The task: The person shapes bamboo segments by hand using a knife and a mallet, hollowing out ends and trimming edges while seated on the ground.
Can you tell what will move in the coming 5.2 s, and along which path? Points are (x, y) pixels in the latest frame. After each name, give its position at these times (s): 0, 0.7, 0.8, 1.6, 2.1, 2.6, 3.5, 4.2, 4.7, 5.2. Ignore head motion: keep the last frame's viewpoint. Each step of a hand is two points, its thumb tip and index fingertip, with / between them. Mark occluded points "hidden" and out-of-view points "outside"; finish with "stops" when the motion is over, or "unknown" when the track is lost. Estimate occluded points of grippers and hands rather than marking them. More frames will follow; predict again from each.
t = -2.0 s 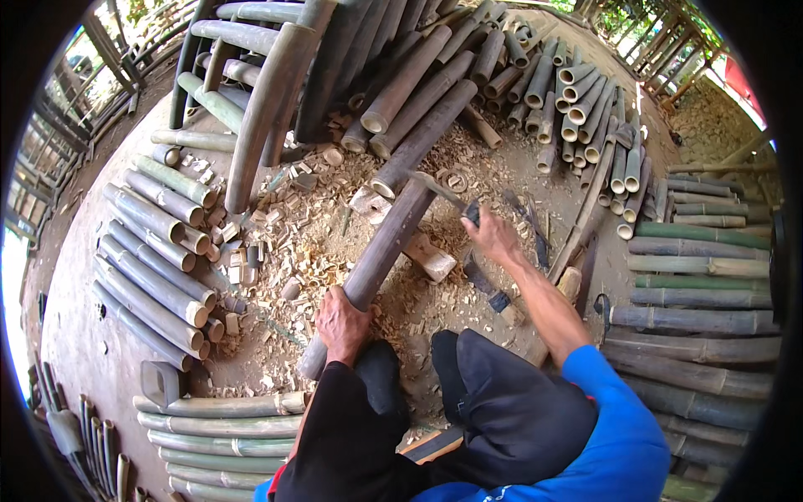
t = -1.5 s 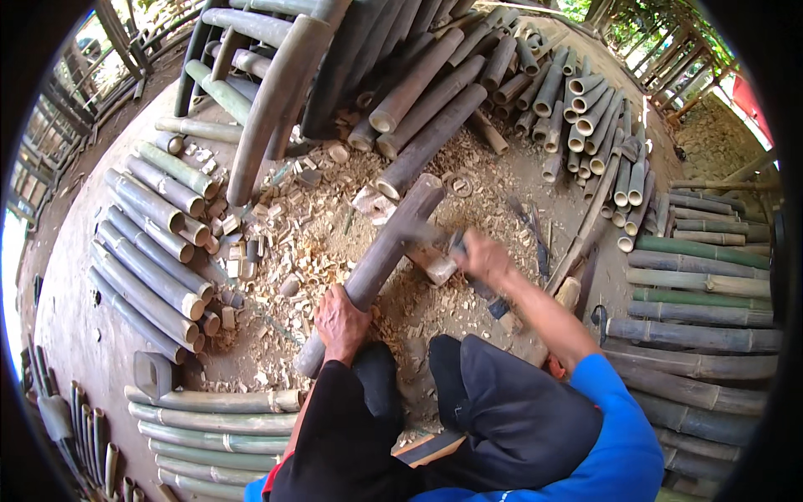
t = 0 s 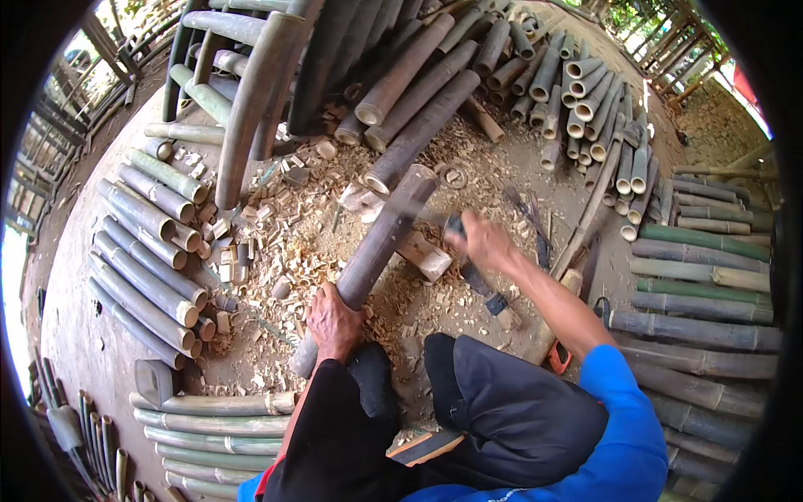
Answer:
thick dark brown bamboo segment: (371, 260) (378, 258) (369, 258) (377, 258) (362, 256) (344, 241) (347, 294) (377, 299) stops
long narrow knife with black wrapped handle: (433, 218) (469, 168) (445, 199) (485, 192) (478, 203) (491, 229) stops
notched wooden block: (401, 236) (401, 236) (401, 236) (401, 236) (401, 236) (399, 235) (342, 246) (352, 241) stops
long thin brown bamboo stick: (590, 211) (590, 211) (590, 211) (590, 211) (590, 211) (590, 211) (590, 211) (585, 224) (587, 237) (302, 292)
left hand: (363, 309)/(335, 293) (365, 308)/(337, 290) (354, 307)/(328, 292) (359, 308)/(334, 292) (350, 303)/(323, 279) (344, 188)/(344, 195) (382, 320)/(362, 314) (294, 288)/(262, 278) (297, 268)/(278, 253) (300, 251)/(292, 240)
right hand: (451, 230)/(469, 234) (474, 191)/(486, 207) (452, 210)/(464, 224) (472, 198)/(478, 214) (489, 220)/(499, 229) (425, 263)/(439, 229) (387, 249)/(376, 214) (564, 246)/(585, 244) (568, 256)/(566, 254) (416, 341)/(400, 316)

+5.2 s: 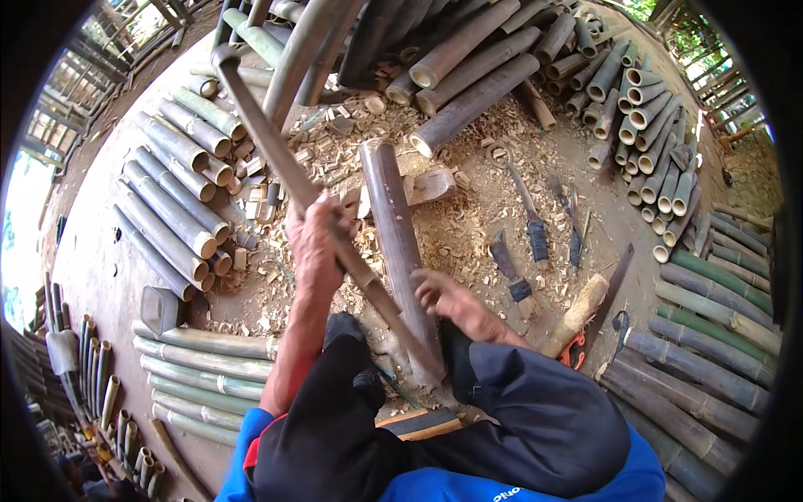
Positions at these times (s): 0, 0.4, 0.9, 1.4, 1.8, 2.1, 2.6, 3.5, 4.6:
thick dark brown bamboo segment: (401, 257) (392, 233) stops
long thin brown bamboo stick: (322, 226) (314, 254) (366, 233) (373, 248) (384, 246) (385, 245) (386, 252) (387, 244) (388, 241)
curved broad knife with wrapped wooden handle: (514, 280) (514, 280) (514, 280) (503, 266) (506, 278) (484, 331) (443, 348) (499, 277) (553, 231)
left hand: (328, 195)/(322, 184) (325, 243)/(320, 236) (390, 234)/(374, 224) (397, 250)/(378, 249) (412, 249)/(369, 238) (412, 246)/(370, 235) (412, 248)/(377, 242) (412, 246)/(378, 239) (418, 271)/(382, 257)
right hand: (429, 309)/(417, 282) (383, 270)/(404, 240) (462, 264)/(477, 244) (506, 280)/(521, 260) (513, 289)/(508, 276) (485, 338)/(483, 329) (462, 349)/(458, 343) (495, 280)/(497, 273) (513, 241)/(514, 234)

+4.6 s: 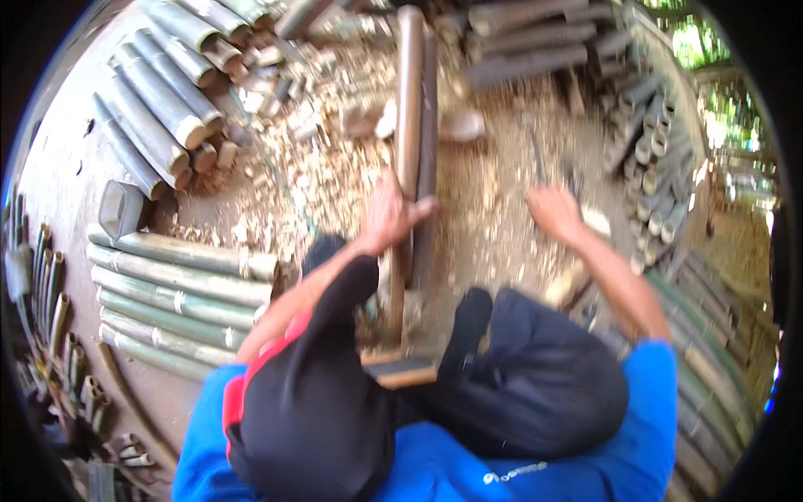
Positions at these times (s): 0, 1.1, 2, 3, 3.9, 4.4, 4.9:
thick dark brown bamboo segment: (427, 157) (427, 157) (427, 157) (427, 157) (402, 152) (419, 219) (412, 213)
long thin brown bamboo stick: (405, 169) (609, 246) (590, 232) stops
curved broad knife with wrapped wooden handle: (565, 211) (491, 213) stops
left hand: (429, 208)/(392, 184) (312, 167)/(321, 145) (388, 464)/(388, 444) (362, 467)/(366, 446) (414, 184)/(385, 172) (441, 258)/(405, 244) (432, 245)/(395, 233)
right hand: (526, 207)/(527, 201) (564, 252)/(576, 255) (435, 464)/(443, 448) (453, 474)/(449, 445) (515, 313)/(510, 315) (529, 314)/(524, 317) (534, 316)/(528, 319)

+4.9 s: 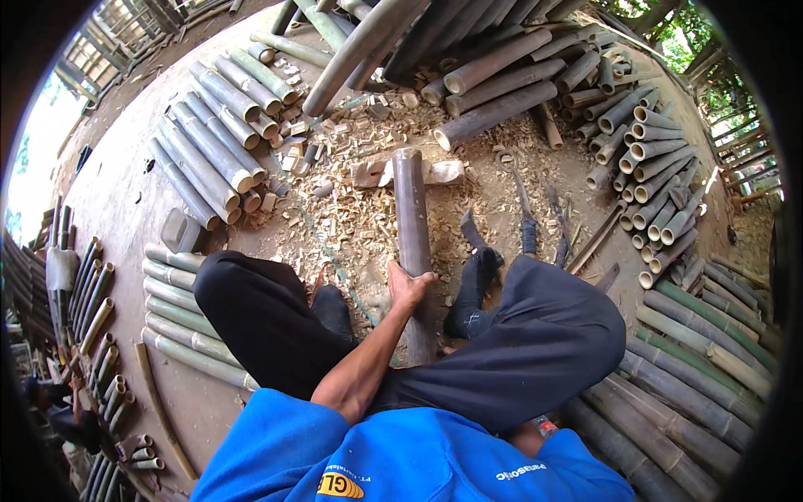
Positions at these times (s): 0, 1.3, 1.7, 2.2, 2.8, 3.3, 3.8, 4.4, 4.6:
thick dark brown bamboo segment: (414, 248) (412, 206) stops
long narrow knife with black wrapped handle: (524, 211) (524, 211) (524, 211) (529, 186) (520, 187) stops
knife with long dark pointed blade: (557, 210) (557, 210) (557, 210) (557, 210) (555, 216) (566, 231) (491, 182) (433, 157) (421, 159)
left hand: (433, 275)/(402, 268) (397, 129)/(396, 127) (417, 161)/(410, 159) (399, 162)/(391, 147) (302, 206)/(305, 186) (352, 195)/(360, 182) (343, 187)/(351, 179) (336, 195)/(343, 177) (344, 190)/(347, 170)
right hand: (540, 339)/(535, 343) (462, 123)/(473, 118) (537, 237)/(546, 239) (513, 235)/(526, 239) (556, 249)/(564, 246) (563, 258)/(571, 257) (498, 215)/(505, 219) (424, 231)/(420, 236) (389, 276)/(389, 285)

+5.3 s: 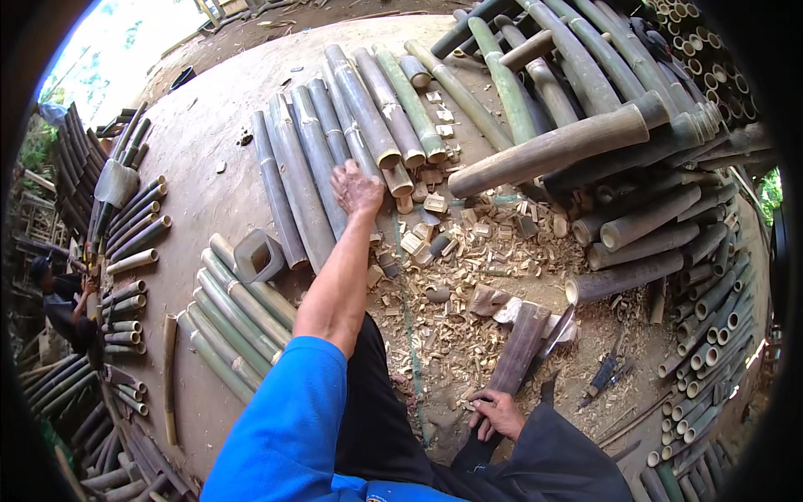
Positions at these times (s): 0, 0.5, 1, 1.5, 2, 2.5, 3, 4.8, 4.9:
grey-brown bamboo tube: (300, 178) (304, 180) (299, 161) (348, 154) (353, 159) (353, 159) (353, 159) (665, 365) (661, 369)
blue-grey bamboo tube with pale trimmed end: (321, 157) (321, 157) (321, 157) (321, 157) (324, 167) (280, 136) (307, 157) stops
left hand: (365, 182)/(351, 172) (319, 207)/(296, 210) (333, 182)/(324, 186) (363, 176)/(340, 175) (340, 184)/(343, 193) (321, 176)/(305, 183) (336, 196)/(301, 185) (490, 325)/(497, 283) (491, 326)/(499, 284)
right hand: (476, 403)/(470, 402) (474, 401)/(468, 399) (476, 399)/(470, 398) (475, 399)/(468, 397) (475, 398)/(470, 396) (474, 399)/(468, 398) (475, 399)/(469, 398) (615, 373)/(633, 369) (614, 375)/(631, 371)

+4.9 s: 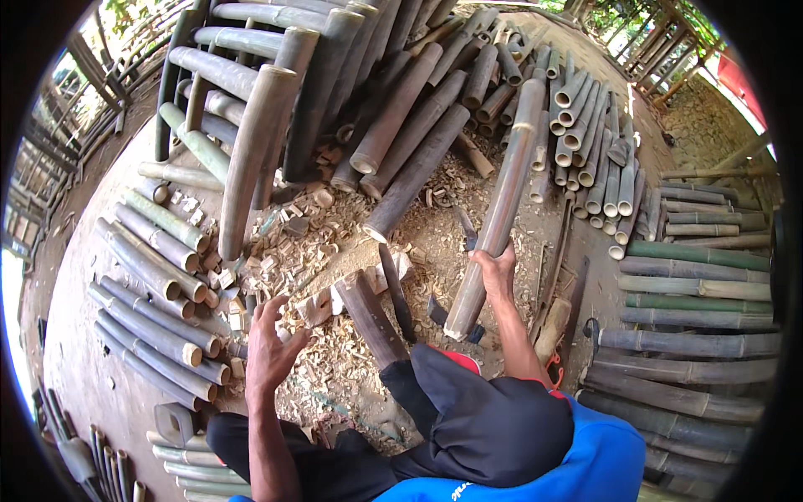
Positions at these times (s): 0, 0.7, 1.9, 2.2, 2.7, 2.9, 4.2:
grey-brown bamboo tube: (503, 210) (463, 182) stops
grey-green bamboo tube with open end: (138, 259) (138, 259) (138, 259) (134, 265) (115, 275) (111, 287) (129, 278)
left hand: (307, 335)/(285, 300) (309, 340)/(296, 308) (205, 276)/(203, 272) (168, 284)/(150, 306) (141, 286)/(143, 288) (140, 293)/(138, 300) (142, 285)/(156, 288)
right hand: (474, 254)/(491, 233) (442, 214)/(458, 211) (377, 400)/(374, 400) stops

